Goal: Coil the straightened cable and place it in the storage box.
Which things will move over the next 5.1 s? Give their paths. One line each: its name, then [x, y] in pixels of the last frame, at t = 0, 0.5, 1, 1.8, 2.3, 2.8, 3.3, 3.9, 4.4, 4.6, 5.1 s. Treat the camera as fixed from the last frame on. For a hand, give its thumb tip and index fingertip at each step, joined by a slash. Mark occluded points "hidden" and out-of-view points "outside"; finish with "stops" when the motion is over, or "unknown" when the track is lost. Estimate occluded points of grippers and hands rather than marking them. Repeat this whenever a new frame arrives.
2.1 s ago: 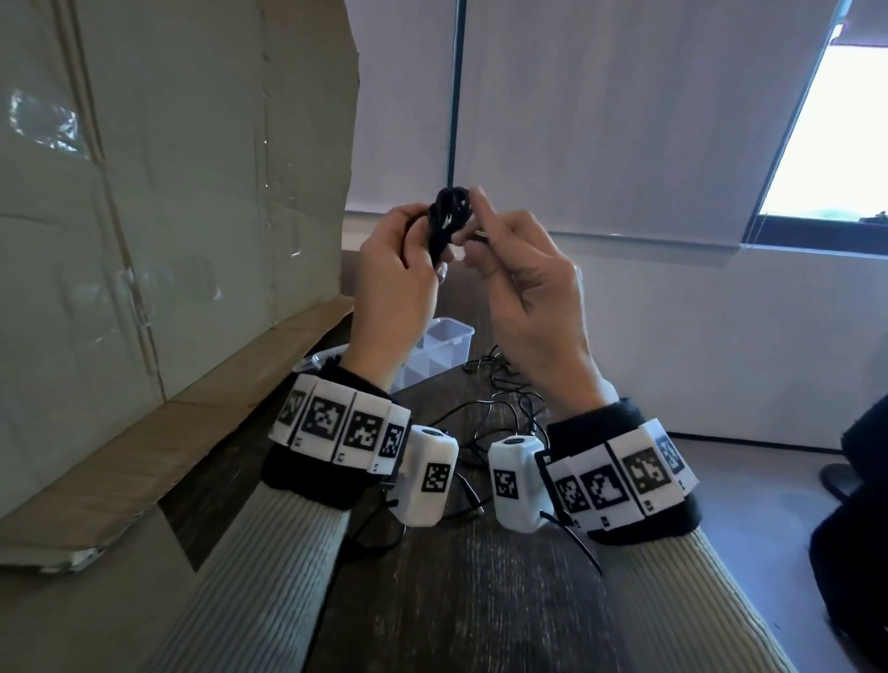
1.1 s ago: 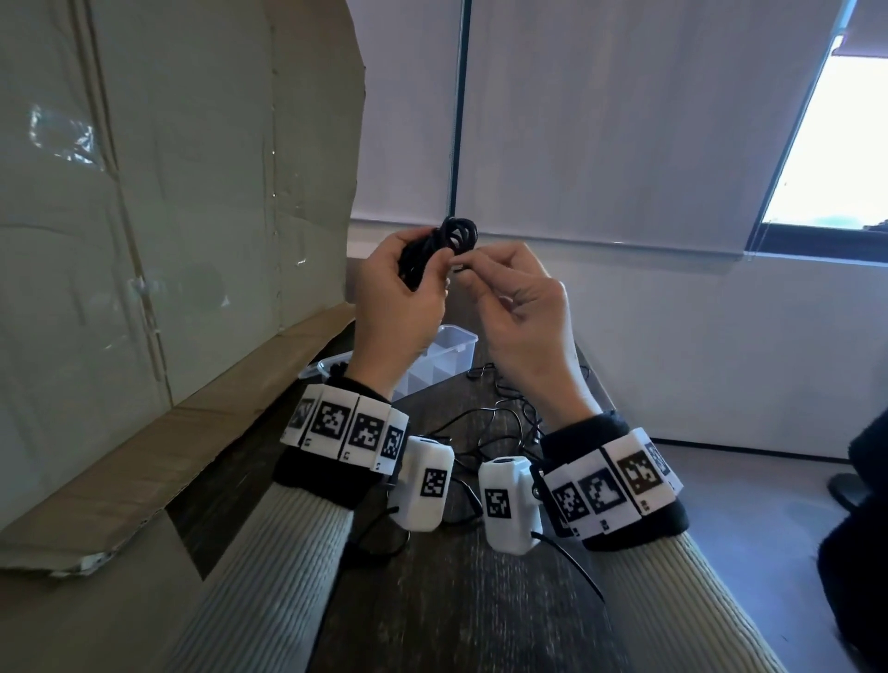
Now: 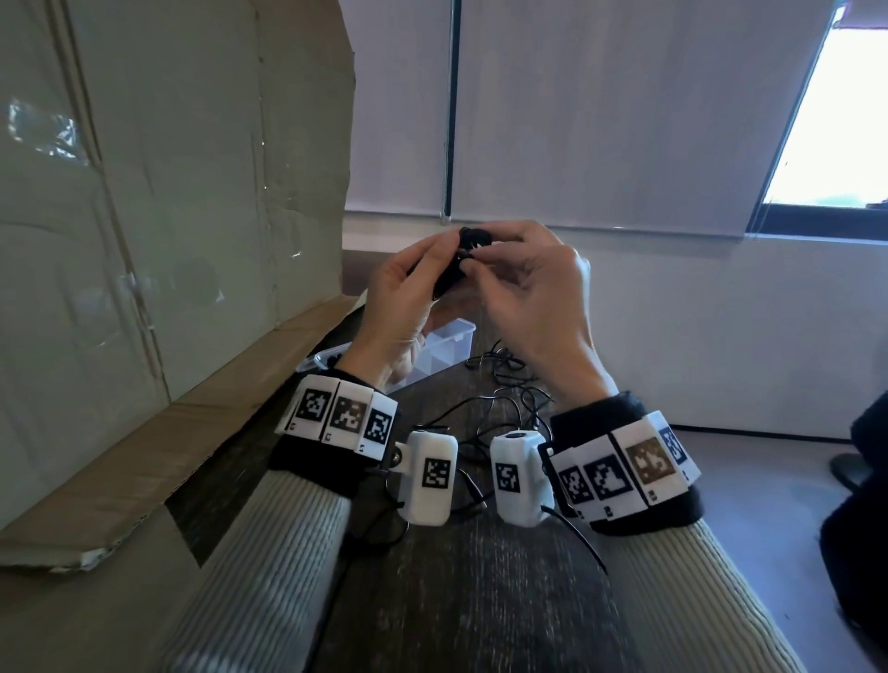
black cable: [462, 254] [458, 253] [476, 259] [455, 306] [441, 274] [467, 285] [470, 298] [468, 296] [461, 285] [470, 292] [456, 271]
left hand: [454, 244]/[472, 241] [460, 244]/[470, 237] [464, 250]/[472, 247] [457, 269]/[468, 256] [426, 236]/[439, 238] [460, 254]/[469, 235] [468, 267]/[487, 236] [471, 273]/[483, 234] [460, 259]/[460, 223] [469, 264]/[470, 230] [452, 254]/[455, 215]
right hand: [469, 260]/[466, 246] [463, 255]/[465, 251] [469, 261]/[481, 257] [469, 267]/[464, 249] [463, 258]/[449, 245] [476, 274]/[469, 263] [478, 272]/[491, 240] [470, 260]/[497, 252] [472, 262]/[472, 239] [479, 258]/[482, 247] [475, 265]/[485, 232]

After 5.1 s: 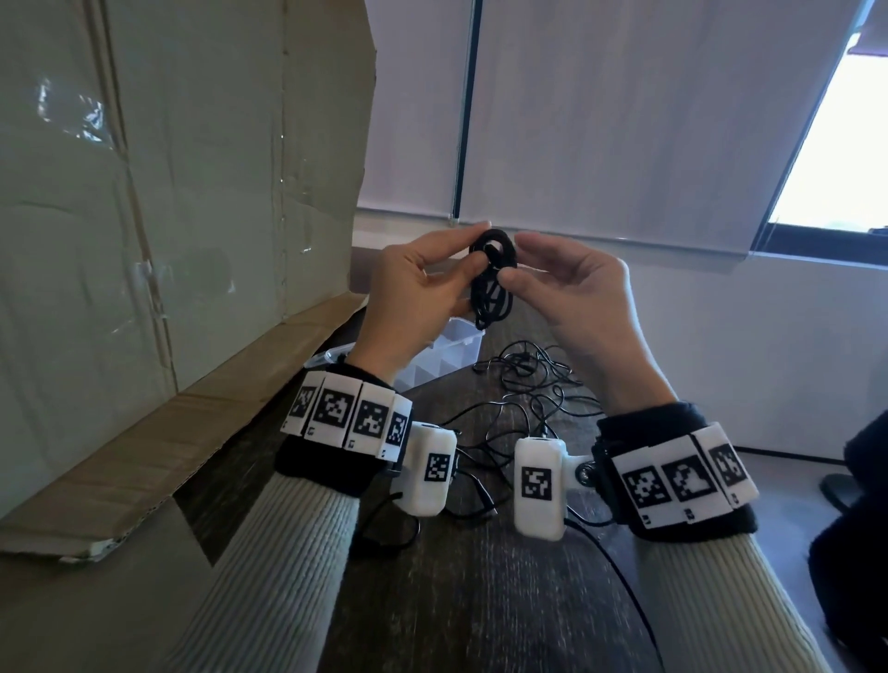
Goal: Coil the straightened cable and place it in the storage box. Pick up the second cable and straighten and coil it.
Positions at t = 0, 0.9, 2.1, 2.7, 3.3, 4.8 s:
black cable: [491, 278] [396, 330] [380, 362] stops
black cable: hidden [478, 454] [478, 454] [483, 380] [501, 324] [544, 284]
left hand: [480, 259]/[485, 220] [314, 354]/[324, 353] [328, 318]/[336, 327] [450, 340]/[444, 331] [436, 328]/[441, 331] [455, 289]/[467, 304]
right hand: [502, 271]/[513, 239] [395, 323]/[395, 313] [453, 366]/[462, 360] [493, 340]/[482, 331] [639, 311]/[623, 300] [605, 292]/[602, 274]

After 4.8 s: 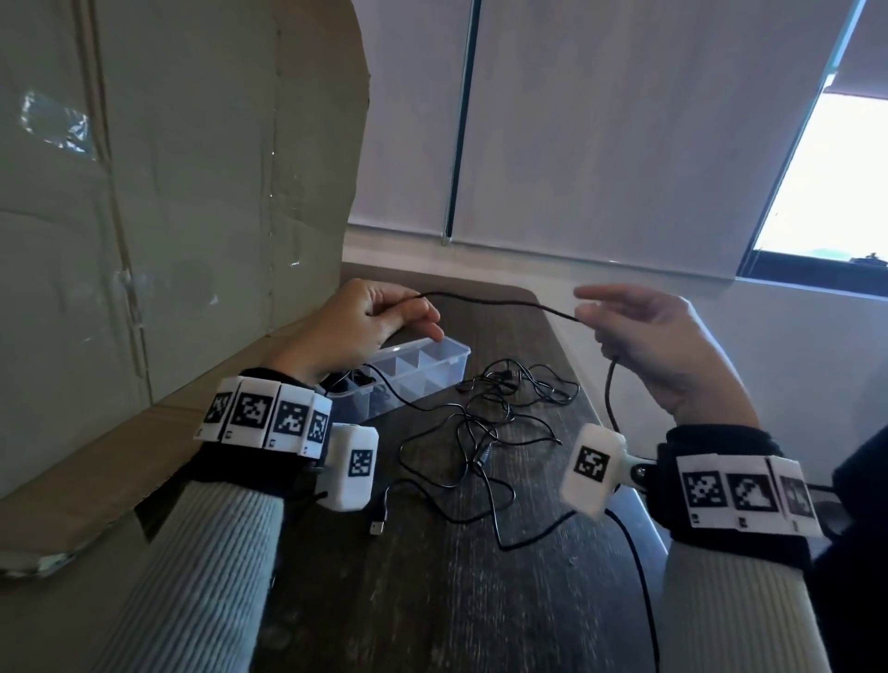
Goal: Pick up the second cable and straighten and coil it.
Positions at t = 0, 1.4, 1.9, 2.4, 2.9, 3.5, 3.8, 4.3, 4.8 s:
black cable: [506, 303] [450, 318] [473, 277] [405, 319] [455, 313] [398, 271] [378, 312] [446, 335] [387, 290]
left hand: [428, 305]/[440, 321] [410, 262]/[431, 284] [455, 285]/[456, 322] [374, 230]/[392, 251] [461, 292]/[459, 346] [379, 224]/[403, 249] [363, 224]/[379, 224] [469, 297]/[462, 355] [400, 248]/[410, 276]
right hand: [576, 312]/[574, 295] [470, 319]/[468, 332] [511, 280]/[493, 289] [437, 363]/[415, 372] [489, 290]/[480, 306] [454, 317]/[431, 328] [453, 340]/[441, 367] [472, 309]/[457, 310] [487, 290]/[473, 305]

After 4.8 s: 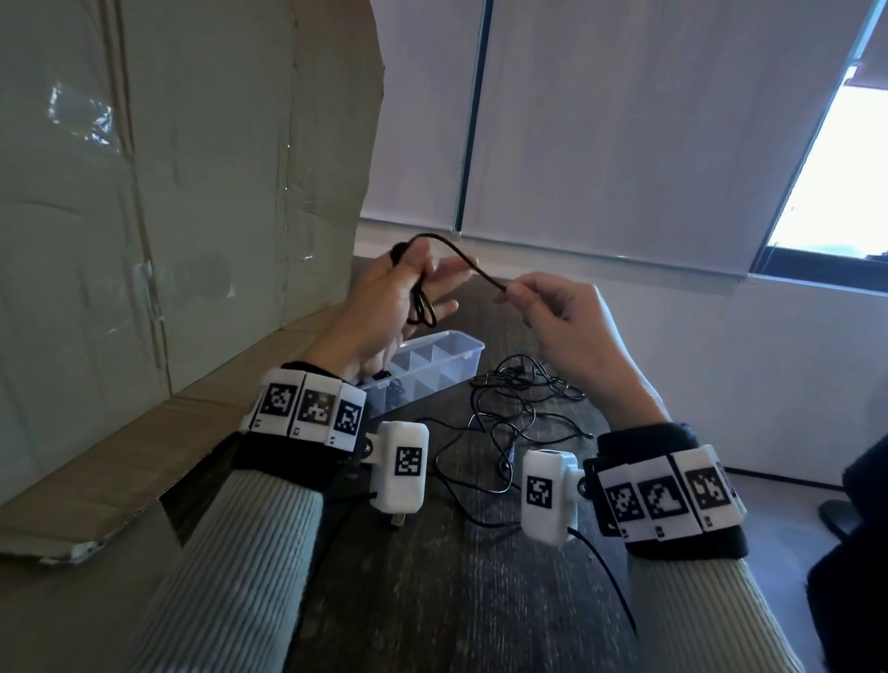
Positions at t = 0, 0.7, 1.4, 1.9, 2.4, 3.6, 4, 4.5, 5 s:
black cable: [422, 284] [439, 332] [419, 278] [403, 277] [468, 327] [373, 256] [372, 265] [474, 338] [421, 289]
left hand: [426, 242]/[436, 270] [439, 247]/[449, 283] [428, 225]/[447, 255] [395, 215]/[400, 258] [485, 275]/[469, 365] [349, 198]/[379, 219] [321, 207]/[378, 236] [491, 283]/[489, 364] [429, 243]/[449, 268]
right hand: [511, 285]/[498, 300] [481, 320]/[466, 338] [504, 285]/[501, 290] [460, 351]/[458, 380] [488, 303]/[478, 301] [457, 333]/[449, 359] [451, 348]/[446, 365] [493, 306]/[485, 310] [510, 294]/[486, 291]

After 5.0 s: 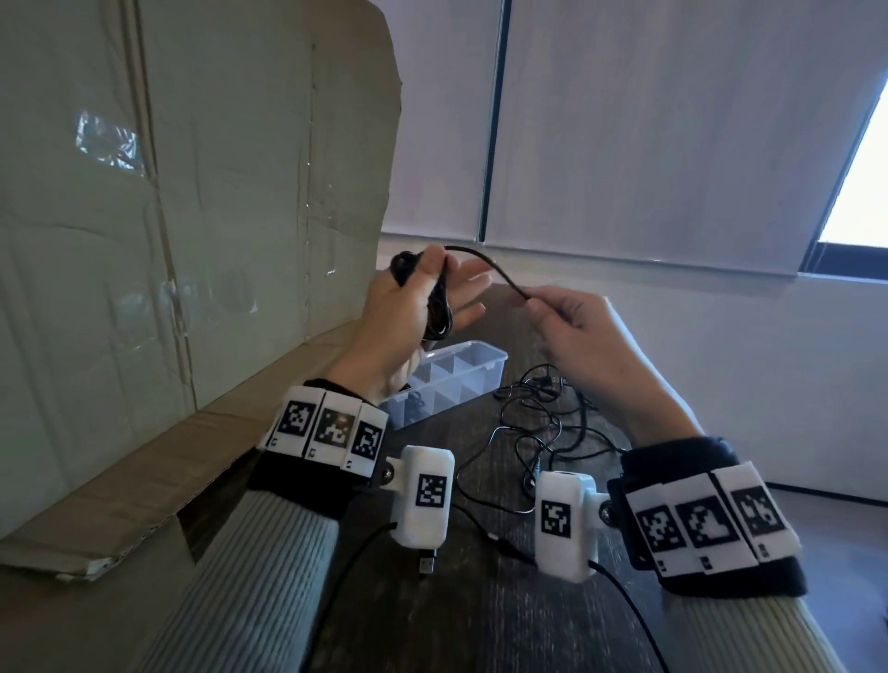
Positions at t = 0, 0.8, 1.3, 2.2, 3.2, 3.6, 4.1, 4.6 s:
black cable: [431, 297] [459, 316] [462, 309] [444, 298] [498, 319] [497, 332] [509, 338] [530, 312]
left hand: [439, 249]/[460, 273] [502, 300]/[473, 364] [508, 303]/[482, 329] [434, 232]/[486, 268] [486, 271]/[503, 333] [486, 269]/[513, 342] [510, 279]/[536, 355] [518, 319]/[545, 344]
right hand: [527, 300]/[501, 297] [481, 359]/[486, 370] [530, 300]/[531, 307] [466, 318]/[451, 344] [489, 324]/[478, 301] [497, 315]/[480, 317] [509, 325]/[497, 315] [538, 295]/[531, 276]

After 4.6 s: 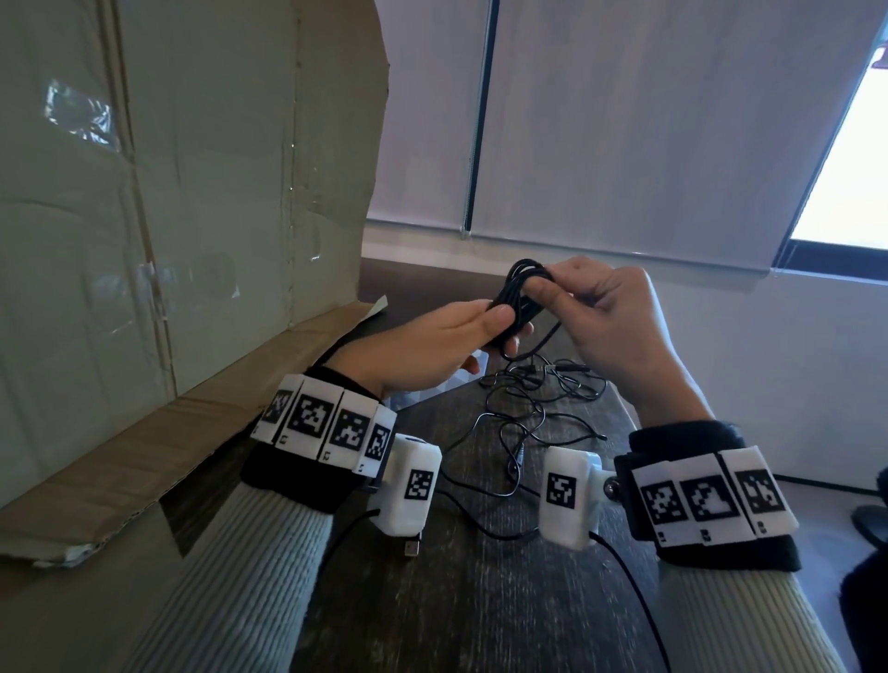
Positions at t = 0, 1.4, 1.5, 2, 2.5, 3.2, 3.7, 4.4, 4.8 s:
black cable: [519, 300] [552, 264] [545, 259] [503, 291] [548, 326] [517, 265] [519, 299] [562, 348] [532, 338]
left hand: [508, 306]/[533, 331] [525, 284]/[512, 311] [519, 275]/[512, 302] [453, 301]/[485, 276] [513, 317]/[531, 309] [483, 270]/[485, 282] [491, 315]/[500, 296] [521, 350]/[526, 349] [502, 324]/[514, 347]
right hand: [527, 282]/[520, 264] [570, 269]/[543, 255] [566, 266]/[539, 264] [527, 284]/[510, 291] [556, 287]/[539, 291] [520, 315]/[518, 333] [533, 298]/[529, 309] [550, 320]/[580, 282] [532, 293]/[527, 324]

